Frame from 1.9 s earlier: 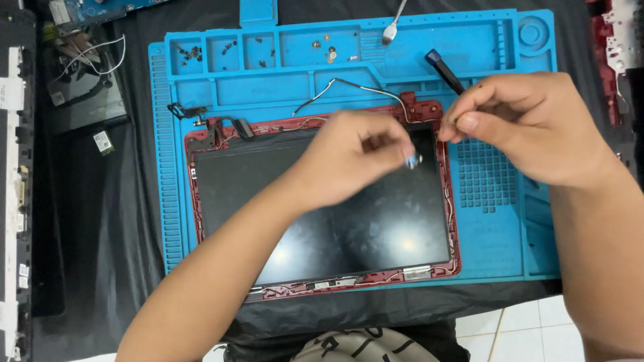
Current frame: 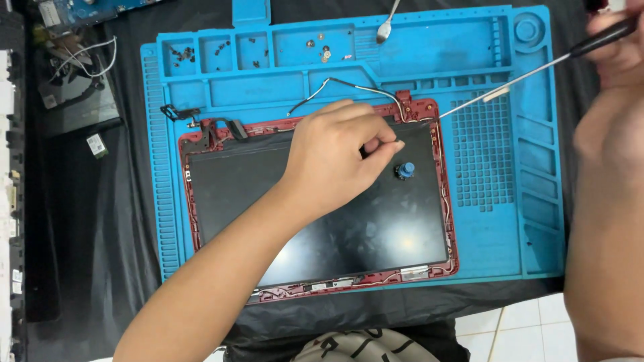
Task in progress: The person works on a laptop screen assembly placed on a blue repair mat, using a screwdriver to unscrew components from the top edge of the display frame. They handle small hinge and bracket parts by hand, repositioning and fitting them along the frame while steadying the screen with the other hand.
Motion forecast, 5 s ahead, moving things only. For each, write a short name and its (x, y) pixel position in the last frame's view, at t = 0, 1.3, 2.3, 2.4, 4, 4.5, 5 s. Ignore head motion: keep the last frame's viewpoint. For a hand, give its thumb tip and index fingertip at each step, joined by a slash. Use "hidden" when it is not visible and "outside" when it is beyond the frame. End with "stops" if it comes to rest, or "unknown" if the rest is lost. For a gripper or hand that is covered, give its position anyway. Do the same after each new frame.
black screwdriver with blue cap: (574, 53) (526, 71) (516, 88) (527, 84) hidden (249, 63) (185, 86)
left hand: (396, 146)/(382, 144) (395, 148)/(380, 147) (390, 148)/(377, 146) (390, 149)/(377, 147) (240, 208)/(201, 162) (239, 209)/(202, 166) (236, 208)/(197, 166)
right hand: outside/(607, 46) (599, 55)/(580, 52) (587, 74)/(569, 72) (585, 72)/(569, 78) unknown

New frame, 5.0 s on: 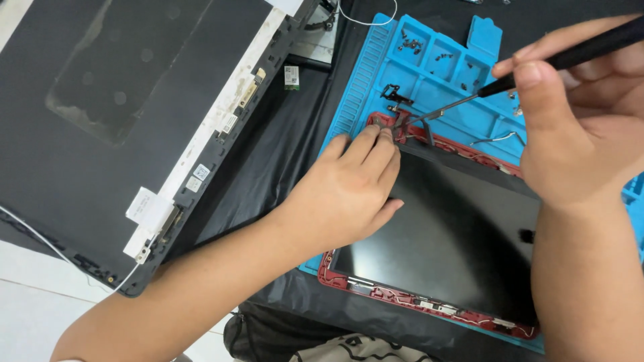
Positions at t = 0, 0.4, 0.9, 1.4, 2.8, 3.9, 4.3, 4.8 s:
black screwdriver with blue cap: (483, 93) (469, 90) (470, 96) (471, 89) (491, 98) (482, 95) (475, 78) (543, 72)
left hand: (393, 205)/(389, 150) (393, 205)/(390, 148) (395, 204)/(390, 146) (396, 203)/(391, 147) (392, 201)/(388, 146) (393, 194)/(381, 149) (369, 166)/(362, 136) (378, 174)/(374, 135)
right hand: (533, 75)/(555, 65) (517, 80)/(547, 54) (491, 85)/(625, 23) (515, 88)/(615, 17) (536, 90)/(598, 21) (521, 76)/(563, 20) (513, 65)/outside (628, 71)/(611, 53)

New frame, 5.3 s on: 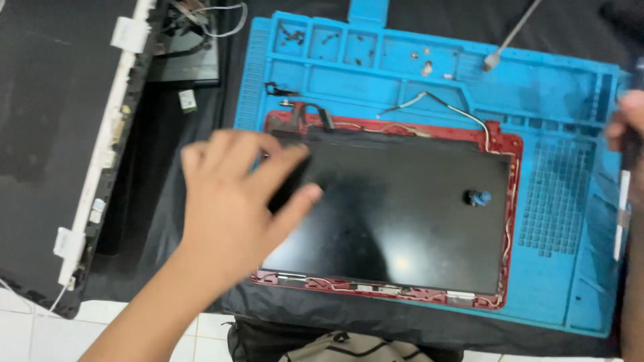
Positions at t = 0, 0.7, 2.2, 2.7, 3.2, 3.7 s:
black screwdriver with blue cap: (627, 166) (531, 179) (541, 203) (562, 185) (533, 201) (528, 204)
small blue magnetic screw holder: (478, 198) (476, 195) (488, 194) (461, 205) (472, 205) (484, 206)
left hand: (314, 193)/(304, 156) (473, 212)/(479, 189) (480, 199)/(486, 184) (455, 222)/(456, 198) (480, 200)/(497, 188) (470, 195)/(489, 181)
right hand: (615, 100)/(630, 67) (539, 130)/(557, 83) (495, 194)/(495, 186) (518, 177)/(512, 178) (494, 194)/(486, 190) (491, 198)/(477, 196)

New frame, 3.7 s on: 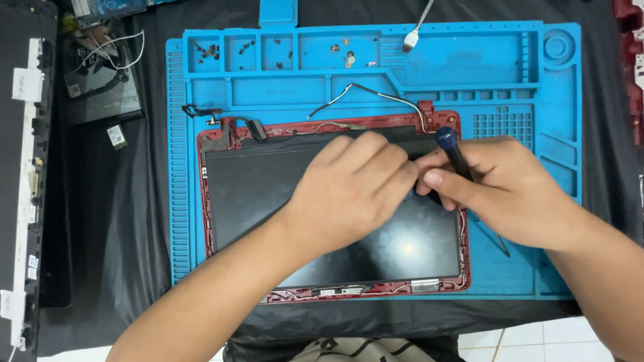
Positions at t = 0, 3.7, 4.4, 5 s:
black screwdriver with blue cap: (467, 179) (401, 11) (197, 98) (184, 106)
small blue magnetic screw holder: (413, 191) (435, 173) stops
left hand: (398, 183)/(411, 166) (339, 220)/(325, 160) stops
right hand: (430, 179)/(418, 178) outside (186, 34)/(193, 26) (159, 56)/(175, 21)

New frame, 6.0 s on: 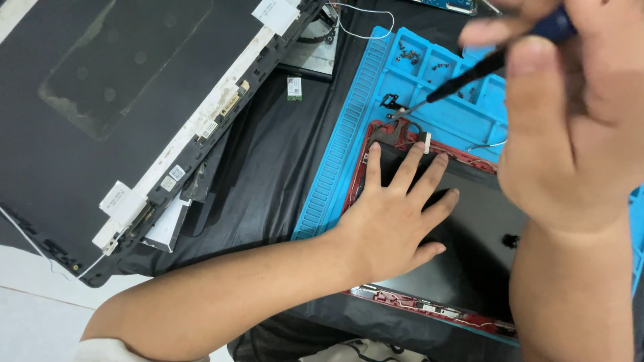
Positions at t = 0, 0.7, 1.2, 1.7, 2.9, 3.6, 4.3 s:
black screwdriver with blue cap: (435, 96) (438, 92) (435, 99) (440, 95) (591, 248) (632, 299) (601, 317)
small blue magnetic screw holder: (519, 248) (519, 248) (519, 248) (519, 248) (519, 248) (516, 259) (529, 265)
left hand: (440, 250)/(452, 192) (441, 250)/(453, 191) (438, 251)/(450, 194) (437, 250)/(449, 192) (442, 256)/(469, 244) (527, 274)/(547, 254) (542, 275)/(561, 259)
right hand: (491, 80)/(534, 16) (514, 89)/(539, 32) (475, 84)/(513, 25) (506, 77)/(520, 38) outside/(635, 222) outside/(621, 228) (597, 262)/(566, 258)

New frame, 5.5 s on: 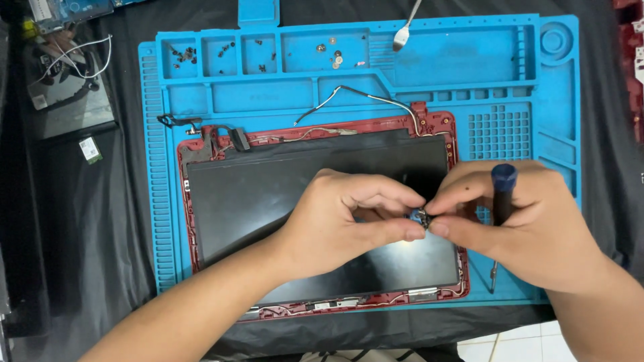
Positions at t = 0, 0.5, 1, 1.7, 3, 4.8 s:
black screwdriver with blue cap: (500, 223) (494, 222) (488, 226) (519, 203) (528, 193) (545, 174)
small blue magnetic screw holder: (420, 217) (417, 211) (418, 211) hidden (390, 189) hidden
left hand: (413, 230)/(419, 204) (412, 225)/(419, 204) (414, 223)/(419, 202) (398, 210)/(399, 194) (404, 210)/(384, 193) (402, 201)/(384, 194)
right hand: (442, 229)/(439, 211) (441, 213)/(436, 207) (435, 215)/(437, 206) (470, 196)/(472, 189) outside/(572, 160) (607, 145)/(586, 169)

